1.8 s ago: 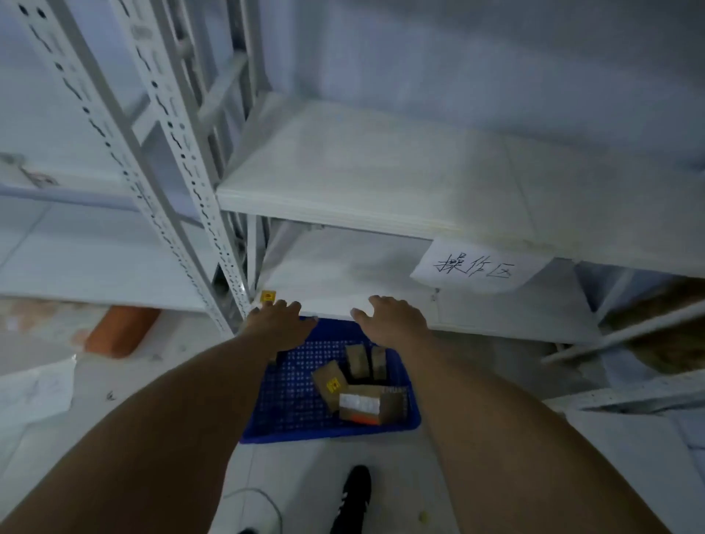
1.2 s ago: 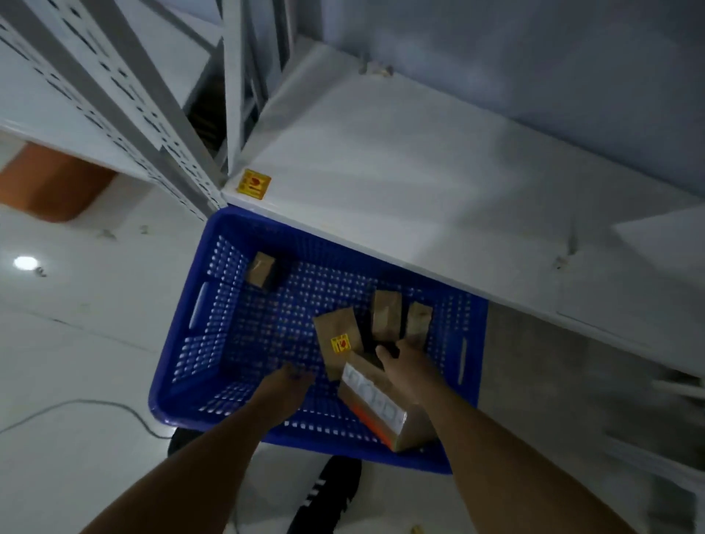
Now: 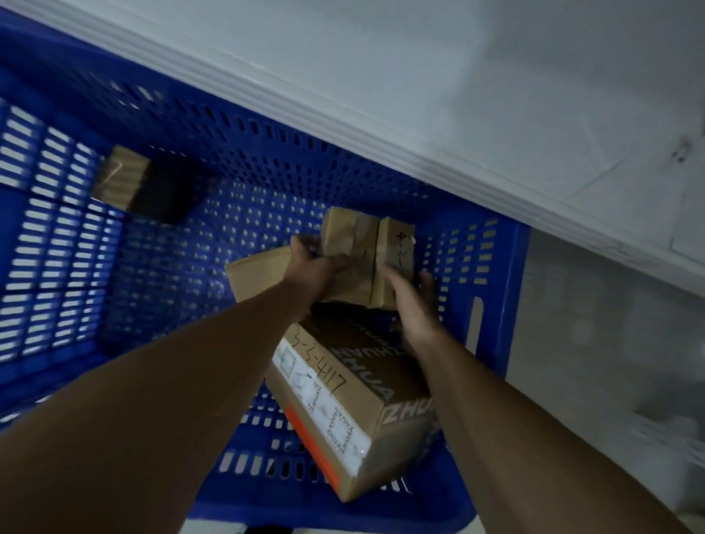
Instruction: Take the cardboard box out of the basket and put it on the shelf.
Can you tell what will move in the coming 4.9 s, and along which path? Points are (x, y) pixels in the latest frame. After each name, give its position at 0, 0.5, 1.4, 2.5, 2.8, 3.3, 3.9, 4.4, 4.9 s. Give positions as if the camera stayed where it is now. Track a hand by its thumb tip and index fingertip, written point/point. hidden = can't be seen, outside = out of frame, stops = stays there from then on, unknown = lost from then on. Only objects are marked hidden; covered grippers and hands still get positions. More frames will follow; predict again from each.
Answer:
small cardboard box marked 2-4: (348, 255) (235, 274) hidden hidden hidden hidden hidden hidden hidden
small cardboard box marked 2-3: (393, 262) (337, 255) hidden hidden hidden hidden hidden hidden hidden
left hand: (351, 257)/(322, 246) (237, 238)/(280, 262) unknown
right hand: (383, 265)/(403, 267) (321, 261)/(319, 266) unknown

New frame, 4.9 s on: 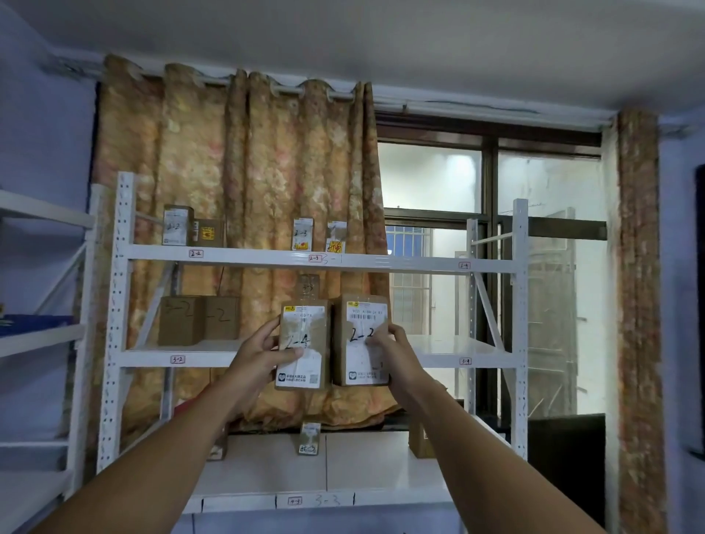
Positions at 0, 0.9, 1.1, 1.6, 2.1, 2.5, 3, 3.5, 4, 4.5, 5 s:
small cardboard box marked 2-4: (302, 346) (290, 336) (299, 323) (308, 307) (300, 311) (302, 311) (309, 311) (379, 292) (446, 254) (441, 234) (446, 242)
small cardboard box marked 2-3: (361, 341) (350, 299) (343, 270) (329, 225) (318, 228) stops
left hand: (303, 352)/(292, 317) (291, 340)/(275, 312) (299, 328)/(286, 303) (308, 312)/(298, 294) (299, 315)/(291, 298) (301, 315)/(293, 299) (308, 315)/(301, 300) (379, 296)/(369, 283) (437, 259)/(432, 252) (433, 238)/(430, 232) (439, 249)/(439, 249)
right hand: (368, 339)/(375, 327) (347, 301)/(364, 292) (342, 274)/(354, 267) (331, 229)/(341, 225) (318, 232)/(330, 228) (318, 237)/(330, 232) (326, 245)/(333, 238) (388, 296)/(391, 293) (455, 262)/(457, 258) (446, 248)/(452, 234) (448, 249)/(449, 249)

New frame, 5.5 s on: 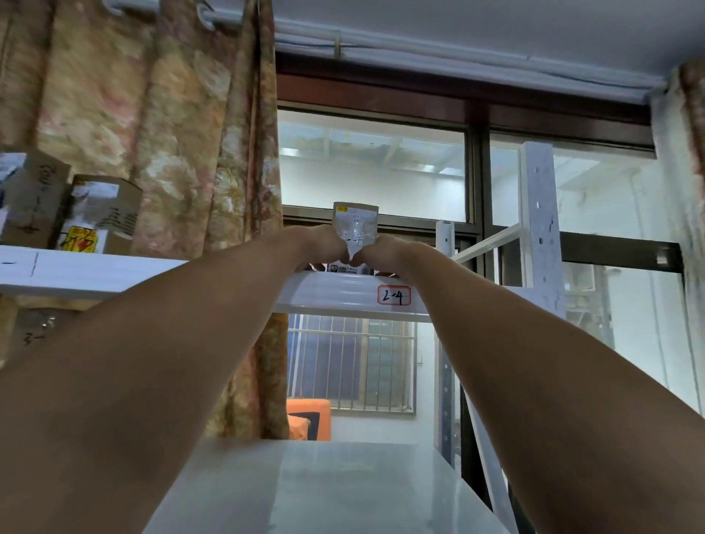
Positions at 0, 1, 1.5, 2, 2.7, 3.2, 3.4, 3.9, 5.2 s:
left hand: (346, 260)/(342, 260) outside unknown
right hand: (347, 263)/(355, 267) outside/(123, 418) unknown

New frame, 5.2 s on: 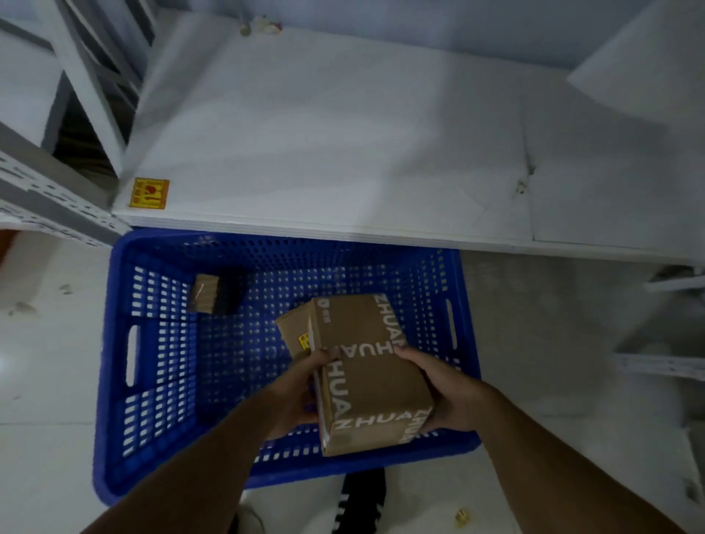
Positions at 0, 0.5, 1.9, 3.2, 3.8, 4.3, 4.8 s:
large cardboard box with orange stripe: (367, 371) outside hidden hidden hidden hidden hidden
left hand: (344, 357)/(339, 369) outside unknown
right hand: (387, 351)/(387, 374) outside unknown

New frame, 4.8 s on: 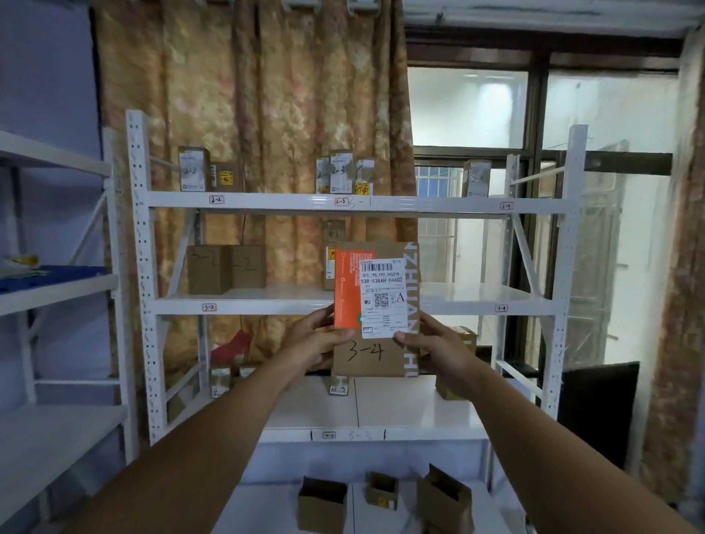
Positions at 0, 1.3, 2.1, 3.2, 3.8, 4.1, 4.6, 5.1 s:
large cardboard box with orange stripe: (376, 309) (488, 271) (473, 265) (472, 266) (472, 266) (472, 266) (472, 266) hidden
left hand: (360, 334)/(347, 308) (477, 287)/(470, 274) (466, 283)/(457, 268) (455, 296)/(442, 291) (437, 347)/(416, 327) (404, 340)/(385, 319) (136, 379)/(119, 364) outside
right hand: (396, 336)/(396, 312) (497, 289)/(506, 280) (481, 286)/(483, 274) (465, 299)/(470, 294) (446, 342)/(451, 329) (426, 333)/(435, 316) (173, 369)/(200, 347) outside

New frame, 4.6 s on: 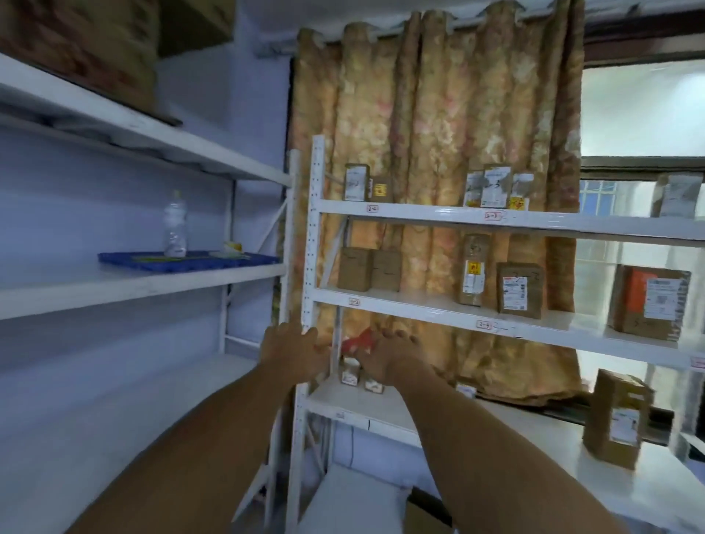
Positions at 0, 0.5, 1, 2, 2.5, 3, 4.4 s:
left hand: (328, 347)/(312, 333) outside outside outside outside outside outside
right hand: (354, 346)/(369, 333) (24, 528)/(66, 494) outside outside outside outside outside

